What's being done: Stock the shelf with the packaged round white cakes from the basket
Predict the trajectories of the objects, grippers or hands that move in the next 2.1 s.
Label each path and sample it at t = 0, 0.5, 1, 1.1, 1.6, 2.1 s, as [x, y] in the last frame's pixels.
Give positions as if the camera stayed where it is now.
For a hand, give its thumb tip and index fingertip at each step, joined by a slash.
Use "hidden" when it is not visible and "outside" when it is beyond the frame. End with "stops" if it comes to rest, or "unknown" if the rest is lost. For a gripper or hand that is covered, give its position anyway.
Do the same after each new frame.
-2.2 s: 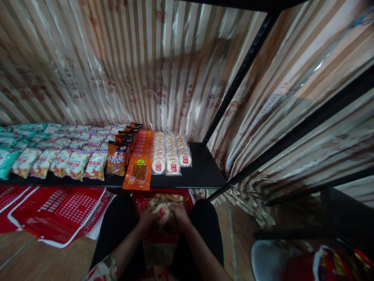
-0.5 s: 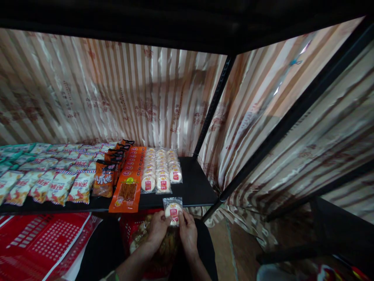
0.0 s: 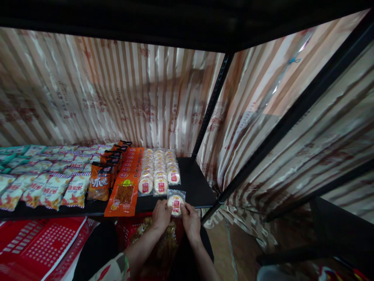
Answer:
packaged round white cake: [176, 205] [177, 197] [178, 192] [178, 191] [177, 186] [176, 184]
left hand: [169, 207]/[170, 207] [170, 202]/[172, 197] [171, 200]/[172, 193] [172, 201]/[173, 192] [174, 201]/[175, 190] [175, 200]/[174, 188]
right hand: [183, 204]/[180, 203] [185, 196]/[183, 196] [184, 192]/[183, 193] [184, 191]/[183, 192] [184, 186]/[183, 187] [182, 183]/[181, 184]

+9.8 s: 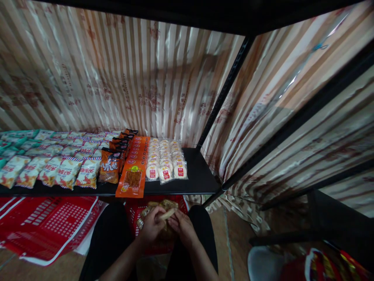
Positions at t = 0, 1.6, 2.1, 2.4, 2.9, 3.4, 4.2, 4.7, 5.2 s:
packaged round white cake: [167, 214] [171, 206] [172, 205] [176, 199] [174, 193] [174, 192] [176, 190] [180, 184] [181, 179]
left hand: [163, 222]/[166, 215] [172, 213]/[169, 202] [169, 206]/[171, 198] [172, 197]/[172, 194] [169, 189]/[170, 186] [169, 186]/[171, 184] [171, 185]/[173, 182] [176, 186]/[175, 177] [181, 190]/[184, 180]
right hand: [174, 209]/[173, 211] [179, 210]/[179, 205] [179, 204]/[178, 200] [183, 199]/[182, 197] [180, 191]/[179, 190] [180, 189]/[179, 188] [184, 187]/[182, 186] [188, 181]/[186, 180] [189, 177]/[187, 176]

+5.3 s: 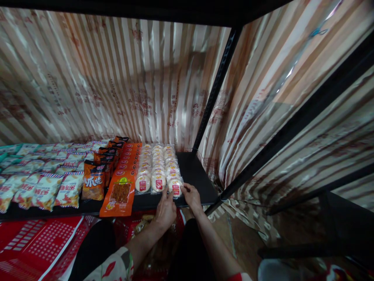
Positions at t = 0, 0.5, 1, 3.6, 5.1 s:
right hand: [182, 186]/[181, 184] [182, 185]/[181, 184] [181, 185]/[181, 184] [153, 238]/[152, 240] [157, 233]/[157, 226]

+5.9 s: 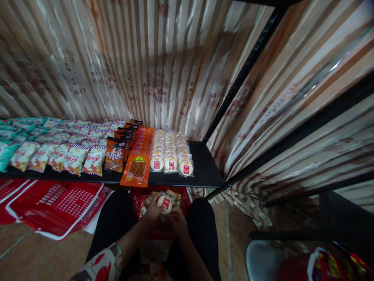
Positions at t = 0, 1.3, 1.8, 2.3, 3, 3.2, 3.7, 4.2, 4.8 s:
packaged round white cake: [165, 205] [165, 210] [166, 211] [168, 204] [169, 200] [168, 198] [167, 194] [164, 189] [161, 180]
left hand: [164, 208]/[163, 194] [166, 211]/[166, 206] [165, 202]/[165, 201] [165, 199]/[162, 200] [166, 196]/[164, 197] [166, 195]/[163, 196] [162, 190]/[162, 191] [158, 187]/[158, 186] [153, 183]/[154, 180]
right hand: [168, 214]/[170, 213] [169, 209]/[166, 208] [171, 205]/[170, 208] [174, 200]/[173, 202] [175, 196]/[174, 196] [174, 195]/[174, 196] [174, 192]/[172, 191] [170, 188]/[170, 187] [166, 180]/[169, 179]

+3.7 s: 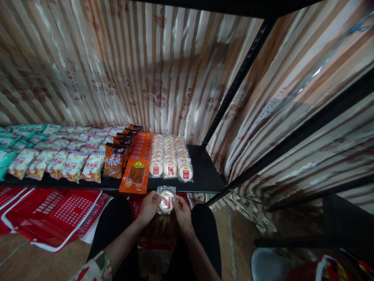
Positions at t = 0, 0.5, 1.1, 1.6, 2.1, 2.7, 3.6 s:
packaged round white cake: [166, 201] [163, 195] [160, 186] [157, 179] [156, 176] [156, 173] [156, 172]
left hand: [161, 196]/[161, 198] [157, 194]/[157, 192] [152, 189]/[153, 186] [149, 183]/[151, 179] [149, 182]/[151, 176] [149, 181]/[152, 174] [150, 185]/[154, 176]
right hand: [173, 198]/[172, 198] [169, 195]/[169, 193] [165, 186]/[168, 185] [162, 181]/[165, 179] [161, 181]/[162, 175] [162, 183]/[161, 176] [163, 184]/[161, 176]

